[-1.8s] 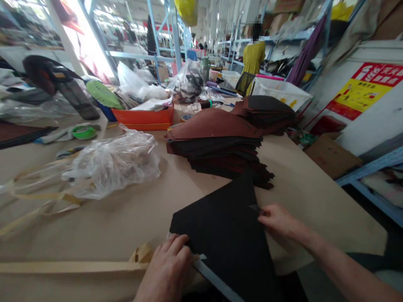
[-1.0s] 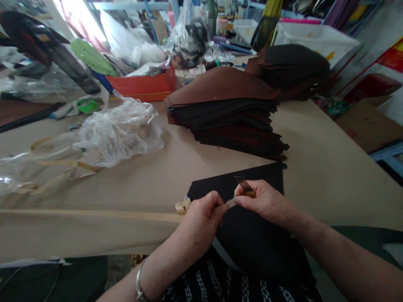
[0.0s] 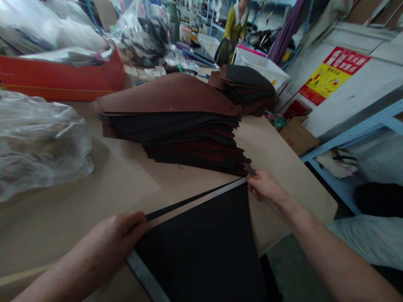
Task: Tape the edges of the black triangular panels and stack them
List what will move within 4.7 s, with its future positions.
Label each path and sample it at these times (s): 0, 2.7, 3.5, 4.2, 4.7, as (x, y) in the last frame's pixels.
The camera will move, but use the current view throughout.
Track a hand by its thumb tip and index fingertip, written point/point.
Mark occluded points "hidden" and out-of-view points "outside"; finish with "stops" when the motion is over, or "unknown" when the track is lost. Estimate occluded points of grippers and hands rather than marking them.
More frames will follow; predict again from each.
long tape strip with tan backing: (176, 212) outside (8, 262) outside hidden
small yellow-handled blade: (251, 171) hidden (137, 206) (147, 248) (149, 247)
left hand: (150, 224)/(141, 240) outside outside (116, 234)/(112, 238) (122, 240)/(111, 257)
right hand: (248, 180)/(247, 181) (172, 218)/(169, 226) (141, 214)/(143, 216) (141, 237)/(138, 215) (144, 233)/(140, 213)

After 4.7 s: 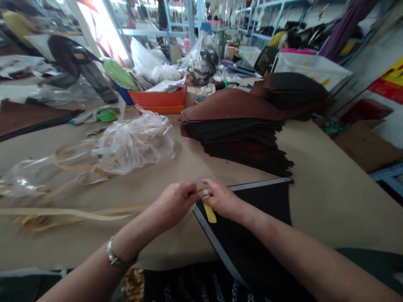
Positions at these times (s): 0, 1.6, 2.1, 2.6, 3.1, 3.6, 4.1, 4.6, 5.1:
black triangular fabric panel: (228, 106) (228, 106) (214, 103) (216, 102) (244, 128) (301, 181) (236, 191) stops
long tape strip with tan backing: (101, 216) hidden (102, 223) (94, 226) (101, 225) (73, 243) (112, 226) (150, 225) (261, 239)
small yellow-handled blade: (208, 209) (331, 117) hidden hidden hidden hidden (234, 175) (259, 210) (286, 229)
right hand: (206, 199)/(202, 186) (318, 125)/(316, 121) (232, 112)/(228, 116) (235, 112)/(233, 116) unknown

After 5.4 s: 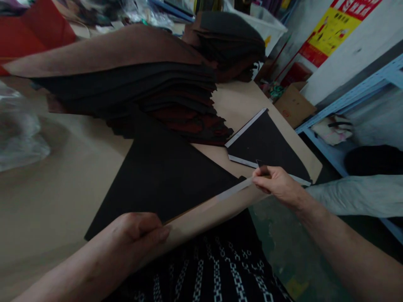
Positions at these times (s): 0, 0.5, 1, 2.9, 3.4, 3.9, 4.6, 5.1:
long tape strip with tan backing: (195, 210) (195, 207) (193, 209) outside outside hidden hidden hidden
small yellow-handled blade: (263, 169) (249, 176) (249, 177) (219, 183) (98, 250) (100, 257) (120, 288) (123, 259)
right hand: (250, 179)/(253, 182) (246, 181)/(245, 186) (245, 181)/(250, 180) (215, 198)/(220, 185) (73, 263)/(74, 273) (105, 261)/(111, 271) (113, 277)/(102, 259) (116, 256)/(109, 238)

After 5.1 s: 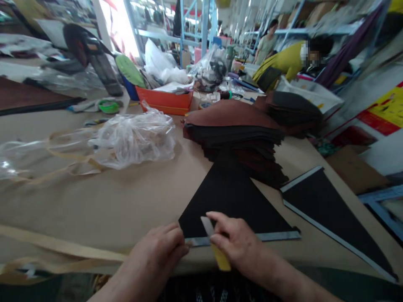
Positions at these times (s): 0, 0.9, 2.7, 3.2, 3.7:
black triangular fabric panel: (327, 214) (327, 214) (318, 203) (319, 197) (320, 184)
black triangular fabric panel: (233, 201) (244, 232) (251, 225) stops
long tape strip with tan backing: (76, 249) (100, 244) hidden hidden (121, 222)
small yellow-handled blade: (215, 244) (270, 211) (347, 195) hidden hidden
left hand: (186, 244)/(179, 259) (198, 237)/(191, 248) unknown
right hand: (214, 239)/(205, 225) (269, 221)/(274, 226) (342, 198)/(345, 197) unknown

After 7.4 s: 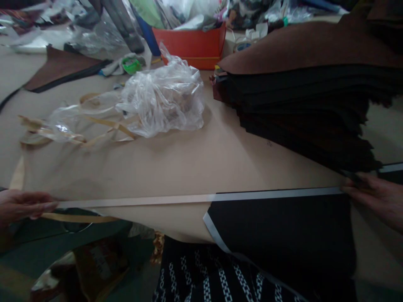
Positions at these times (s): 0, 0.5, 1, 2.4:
long tape strip with tan backing: hidden (128, 204) (139, 204) (107, 217)
small yellow-handled blade: hidden (288, 186) (221, 178) (218, 219)

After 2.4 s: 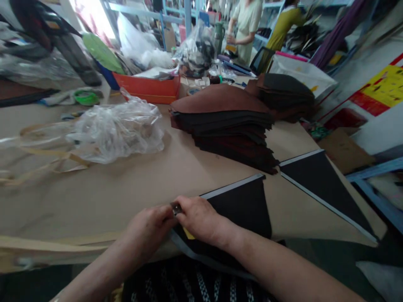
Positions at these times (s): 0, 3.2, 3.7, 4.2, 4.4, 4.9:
black triangular fabric panel: (220, 99) (220, 99) (237, 84) (220, 159) (213, 188) (210, 185)
long tape strip with tan backing: (63, 247) hidden hidden hidden outside (71, 216)
small yellow-handled blade: (183, 225) hidden hidden hidden (204, 148) (243, 208)
right hand: (182, 215)/(177, 209) (235, 111)/(232, 102) (269, 47)/(262, 51) unknown

